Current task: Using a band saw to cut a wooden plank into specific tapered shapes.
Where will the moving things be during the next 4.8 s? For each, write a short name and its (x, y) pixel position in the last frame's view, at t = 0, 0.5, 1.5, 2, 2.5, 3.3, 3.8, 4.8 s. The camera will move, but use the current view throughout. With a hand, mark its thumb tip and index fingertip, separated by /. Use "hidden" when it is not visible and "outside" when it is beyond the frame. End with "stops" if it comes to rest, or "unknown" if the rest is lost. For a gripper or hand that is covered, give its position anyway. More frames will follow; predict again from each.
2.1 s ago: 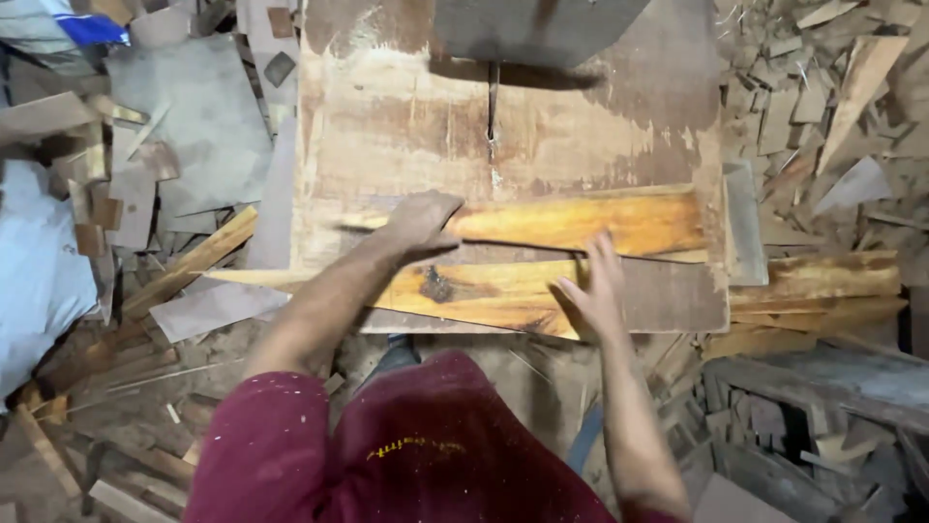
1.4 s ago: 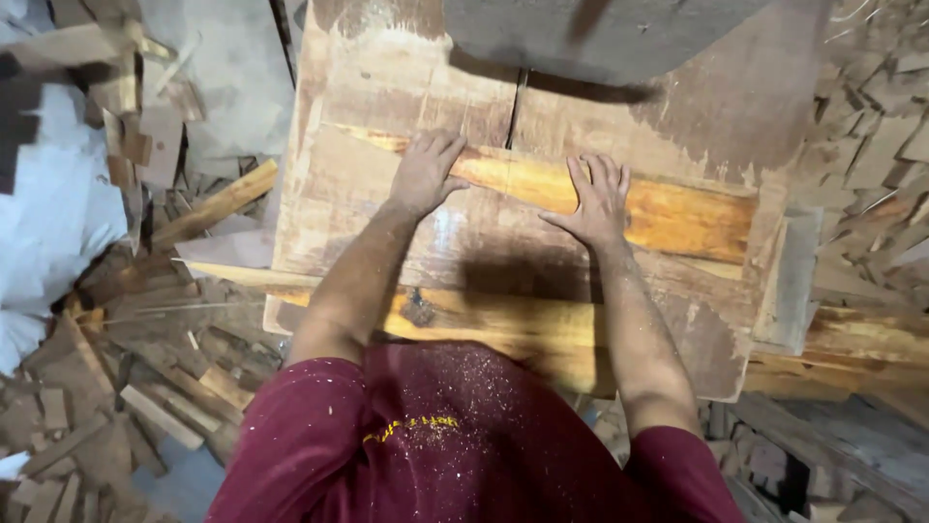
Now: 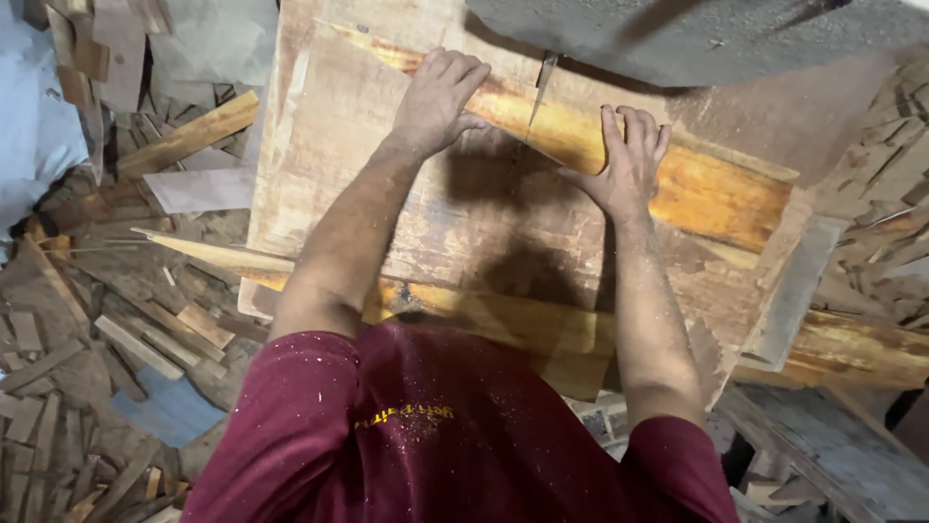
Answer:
orange tapered wooden plank: (653, 171) (658, 176) outside hidden hidden hidden hidden hidden
yellow tapered plank with dark knot: (486, 320) (486, 320) (486, 320) (486, 320) (454, 281) (620, 222) (636, 215) (652, 201)
pointed wooden offcut with dark streaks: hidden hidden (441, 80) (441, 80) (441, 80) (441, 80) (441, 80) (456, 62)
left hand: (486, 131)/(485, 64) (469, 120)/(472, 51) outside outside (321, 287)/(309, 251) (460, 209)/(456, 157) (471, 186)/(471, 131) (478, 161)/(480, 102)

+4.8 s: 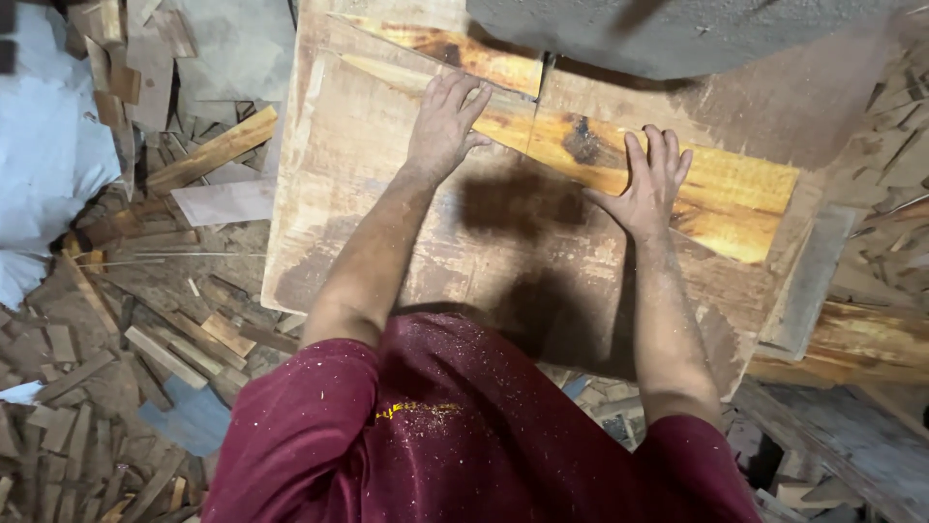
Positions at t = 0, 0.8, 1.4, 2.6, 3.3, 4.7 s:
yellow tapered plank with dark knot: (660, 183) (664, 158) (674, 139) (610, 259) (24, 343) outside
pointed wooden offcut with dark streaks: (464, 54) (470, 30) (451, 3) (234, 264) (235, 410) (264, 325)
pale pointed wooden offcut: hidden hidden (464, 67) (251, 275) (231, 416) (262, 310)
left hand: (488, 147)/(488, 89) (494, 126)/(492, 67) (495, 109)/(493, 49) (250, 312)/(212, 299) (239, 436)/(266, 433) (281, 383)/(247, 355)
right hand: (580, 191)/(628, 136) (586, 172)/(635, 114) (594, 144)/(646, 89) (555, 252)/(601, 197) (77, 373)/outside (271, 339)/(284, 336)

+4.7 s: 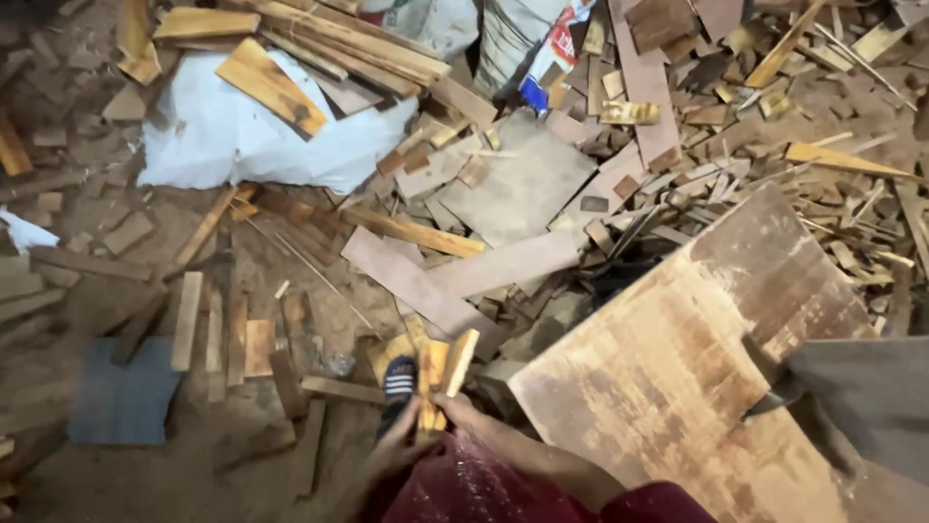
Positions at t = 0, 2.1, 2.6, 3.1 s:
yellow tapered plank with dark knot: (270, 87) (266, 80) outside (113, 59)
right hand: (429, 396)/(425, 401) (332, 130)/(332, 142) outside/(224, 14) (248, 218)/(262, 222)

